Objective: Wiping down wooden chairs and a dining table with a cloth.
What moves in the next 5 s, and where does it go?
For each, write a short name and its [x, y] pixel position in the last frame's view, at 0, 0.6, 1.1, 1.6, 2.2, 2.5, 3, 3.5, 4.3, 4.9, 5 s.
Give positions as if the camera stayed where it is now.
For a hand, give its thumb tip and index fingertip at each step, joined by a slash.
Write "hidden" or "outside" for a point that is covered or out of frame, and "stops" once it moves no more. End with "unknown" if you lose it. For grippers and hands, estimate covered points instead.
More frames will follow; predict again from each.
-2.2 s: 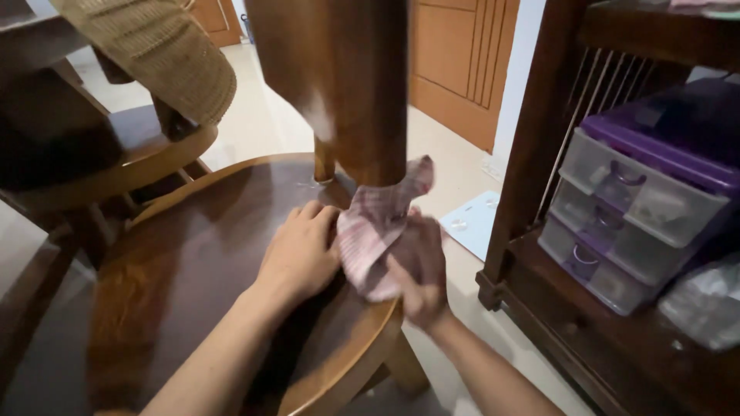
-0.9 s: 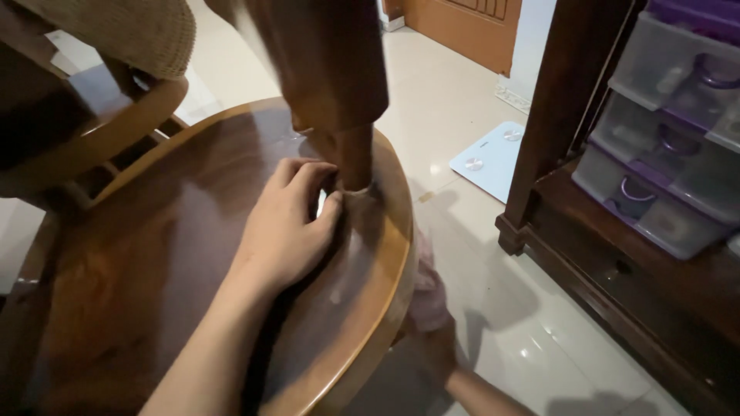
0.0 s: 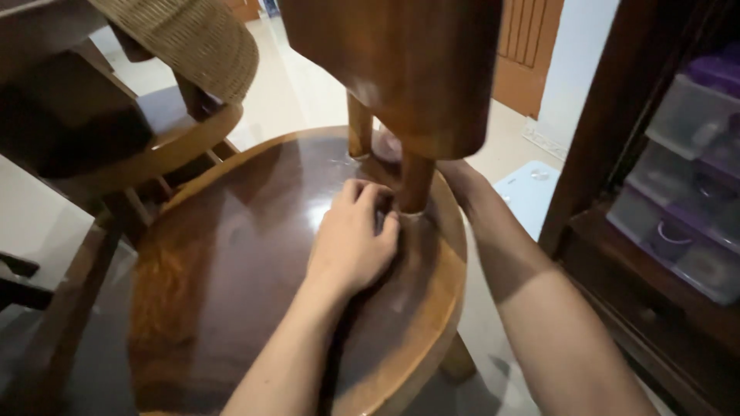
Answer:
pink checked cloth: [387, 146] [366, 152] [377, 300] [306, 188] [216, 210] [237, 173] [290, 148] [217, 247] [217, 229] [310, 199] [291, 183]
left hand: [393, 215]/[387, 195] [362, 211]/[341, 190] [305, 223]/[296, 215] [159, 222]/[163, 212] [124, 221]/[119, 204] [88, 225]/[68, 199] [69, 223]/[58, 186] outside [38, 244]/[75, 208] [85, 249]/[112, 235] [54, 265]/[75, 247]
right hand: [413, 155]/[401, 149] [375, 162]/[367, 156] [359, 332]/[344, 299] [275, 209]/[252, 194] [171, 258]/[155, 223] [191, 207]/[184, 195] [228, 163]/[247, 152] [174, 308]/[153, 281] [151, 277]/[166, 254] [258, 232]/[263, 209] [240, 215]/[251, 194]

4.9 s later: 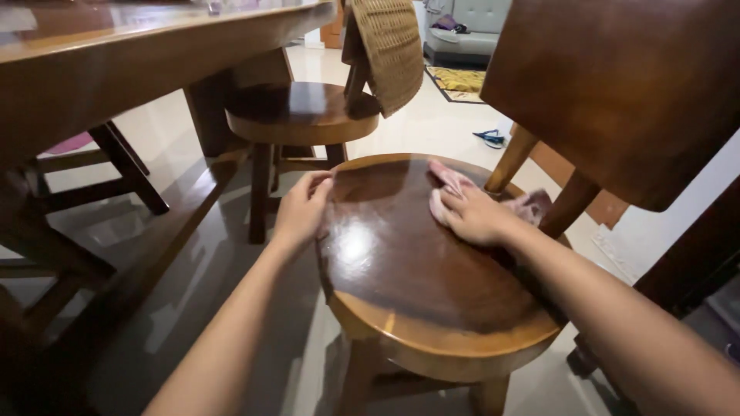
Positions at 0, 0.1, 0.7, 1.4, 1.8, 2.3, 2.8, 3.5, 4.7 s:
pink checked cloth: [480, 199] [449, 183] [430, 330] outside [357, 384] [359, 391] [353, 406] outside [606, 257]
left hand: [325, 181]/[331, 178] [302, 185]/[305, 178] [279, 200]/[299, 194] [254, 299]/[266, 289] [226, 321]/[249, 310] [266, 352]/[262, 300] [279, 355]/[281, 304] [326, 377]/[323, 356] [419, 260]/[391, 206]
right hand: [435, 210]/[431, 195] [405, 195]/[407, 182] [403, 388]/[365, 356] outside/[340, 410] [330, 397]/[320, 375] outside outside/[326, 411] outside [655, 208]/[624, 206]

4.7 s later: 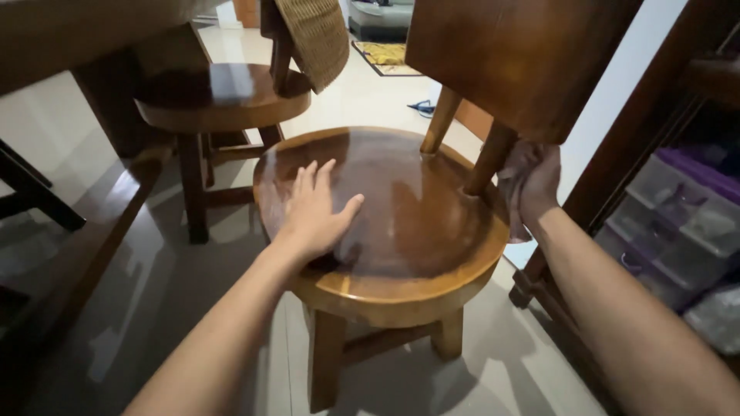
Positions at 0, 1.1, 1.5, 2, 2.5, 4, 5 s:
pink checked cloth: [518, 187] [458, 162] [375, 175] [309, 195] [306, 205] outside outside
wooden chair with round seat: [384, 214] [376, 227] [288, 233] [190, 233] [140, 231] outside outside
left hand: [362, 205]/[331, 161] [338, 213]/[312, 185] [245, 223]/[224, 194] [156, 217]/[140, 197] [160, 221]/[108, 212] outside outside
right hand: [548, 140]/[526, 142] [500, 123]/[475, 131] [412, 140]/[389, 144] [324, 137]/[305, 138] [235, 147]/[258, 145] outside outside

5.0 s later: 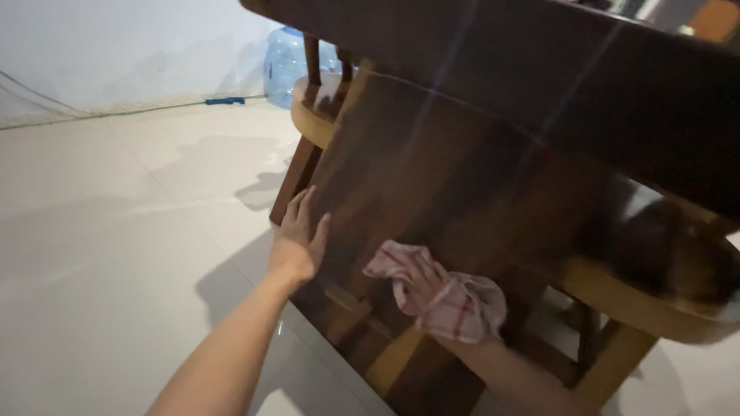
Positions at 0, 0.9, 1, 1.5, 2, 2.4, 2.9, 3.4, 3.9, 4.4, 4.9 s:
pink checked cloth: [437, 291] [330, 210] [328, 228] [400, 351] [462, 336] [385, 300] [402, 318] [282, 230] [279, 256] [317, 345] outside
left hand: [327, 217]/[310, 185] [281, 248]/[263, 219] [286, 242]/[270, 215] [329, 243]/[322, 214] [333, 241]/[322, 215] [308, 236]/[294, 221] [281, 233]/[278, 213] [217, 232]/[212, 214] [212, 236]/[207, 220] [222, 238]/[220, 221] [239, 241]/[244, 212]
right hand: [387, 255]/[380, 231] [305, 208]/[320, 182] [301, 224]/[310, 201] [382, 295]/[369, 275] [386, 314]/[387, 293] [390, 298]/[397, 277] [378, 306]/[387, 290] [266, 238]/[260, 209] [238, 262]/[235, 232] [273, 329]/[283, 309] outside/[328, 412]

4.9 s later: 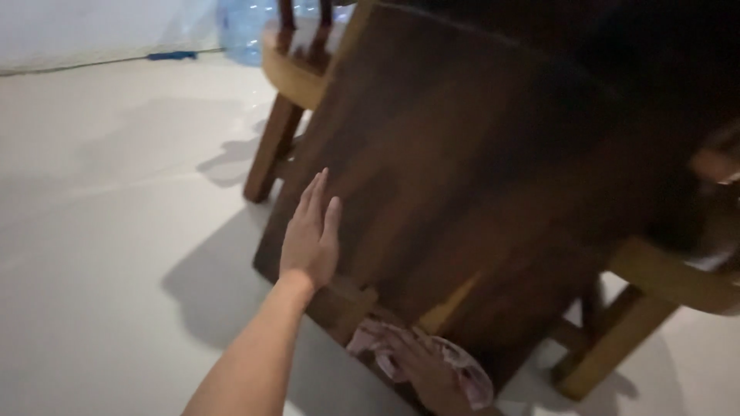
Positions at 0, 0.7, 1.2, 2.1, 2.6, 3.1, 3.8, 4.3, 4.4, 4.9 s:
pink checked cloth: [422, 361] [372, 185] [334, 154] [488, 265] [406, 204] [368, 167] outside outside outside outside
left hand: [335, 201]/[323, 170] [346, 189]/[316, 156] [340, 190]/[304, 157] [389, 206]/[368, 164] [367, 200]/[339, 163] [327, 141]/[282, 115] outside outside unknown
right hand: [411, 386]/[395, 358] [336, 194]/[328, 153] [301, 157]/[298, 130] [455, 274]/[453, 248] [374, 208]/[370, 178] [345, 188]/[327, 172] outside outside outside outside

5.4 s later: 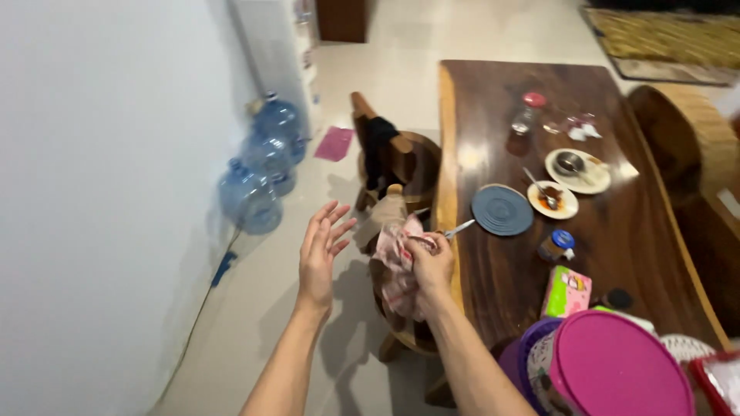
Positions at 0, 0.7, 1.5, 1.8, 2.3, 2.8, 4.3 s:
pink checked cloth: [399, 263] [436, 217] [433, 269] [398, 365] [382, 333] [333, 311] [286, 298]
wooden chair with round seat: [407, 306] [407, 306] [407, 306] [421, 313] [415, 288] [402, 301] [366, 305]
beige garment: [384, 217] [400, 229] [386, 145] [380, 135] stops
left hand: [323, 220]/[335, 201] [371, 151]/[377, 140] [397, 153]/[402, 134] [415, 209]/[436, 189] [419, 242]/[425, 206] [398, 236]/[416, 206] [362, 236]/[387, 212]
right hand: [411, 239]/[416, 232] [405, 191]/[410, 191] [444, 267]/[453, 278] [435, 347]/[430, 364] [401, 306]/[406, 316] [337, 293]/[357, 304] [286, 296]/[308, 299]

